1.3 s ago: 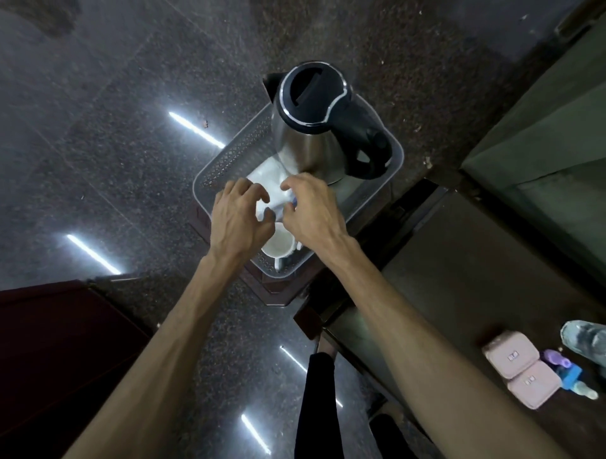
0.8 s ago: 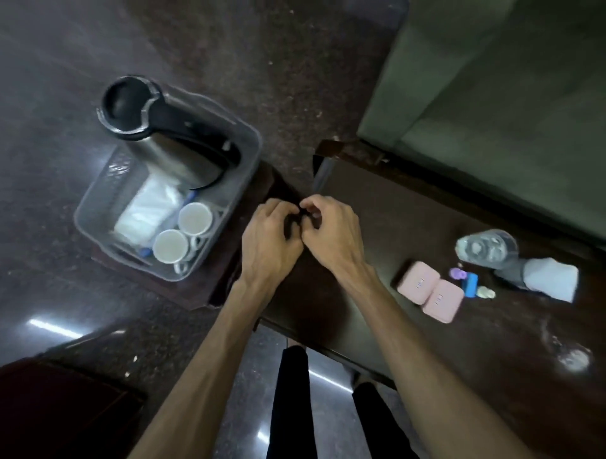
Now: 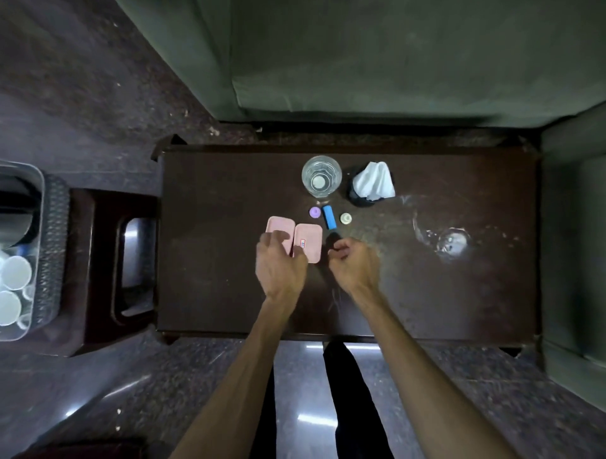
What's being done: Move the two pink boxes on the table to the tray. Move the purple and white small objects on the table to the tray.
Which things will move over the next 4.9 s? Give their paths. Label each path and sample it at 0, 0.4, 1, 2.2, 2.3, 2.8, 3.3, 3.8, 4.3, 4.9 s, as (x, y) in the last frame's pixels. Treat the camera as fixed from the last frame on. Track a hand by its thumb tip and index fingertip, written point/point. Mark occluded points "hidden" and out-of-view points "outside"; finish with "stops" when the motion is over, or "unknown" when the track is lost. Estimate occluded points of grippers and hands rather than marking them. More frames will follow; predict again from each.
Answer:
pink lidded box: (279, 232) (278, 238) (154, 236) outside outside outside outside stops
pink lidded box: (308, 241) (304, 243) (181, 229) outside outside outside outside stops
left hand: (295, 249)/(287, 238) (265, 246)/(263, 239) (128, 256)/(130, 246) outside outside outside outside (114, 254)/(117, 243) (283, 247)/(286, 241) (318, 220)/(315, 208)
right hand: (330, 251)/(333, 246) (315, 248)/(317, 246) (192, 232)/(189, 230) outside outside outside outside (119, 238)/(116, 233) (301, 238)/(299, 236) (349, 227)/(349, 218)

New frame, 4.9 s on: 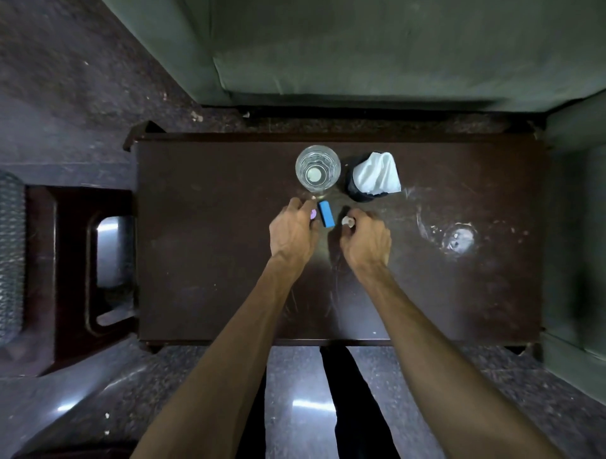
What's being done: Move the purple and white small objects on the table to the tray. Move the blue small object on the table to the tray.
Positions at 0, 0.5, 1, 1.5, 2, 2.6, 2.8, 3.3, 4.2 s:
small purple object: (312, 214) (241, 212) outside outside outside outside stops
small white object: (347, 221) (264, 213) (23, 241) outside outside outside stops
small blue block: (326, 214) (326, 214) (326, 214) (326, 214) (326, 214) (326, 214) (326, 214) (326, 214) (66, 246)
left hand: (314, 219)/(312, 205) (240, 215)/(231, 220) outside outside outside (38, 250)/(39, 249) (155, 232)/(159, 231) (309, 225)/(304, 219) (25, 261)/(26, 247)
right hand: (349, 226)/(349, 215) (253, 214)/(262, 210) outside outside outside (54, 241)/(58, 239) (173, 229)/(172, 226) (320, 219)/(336, 205) (53, 263)/(54, 250)

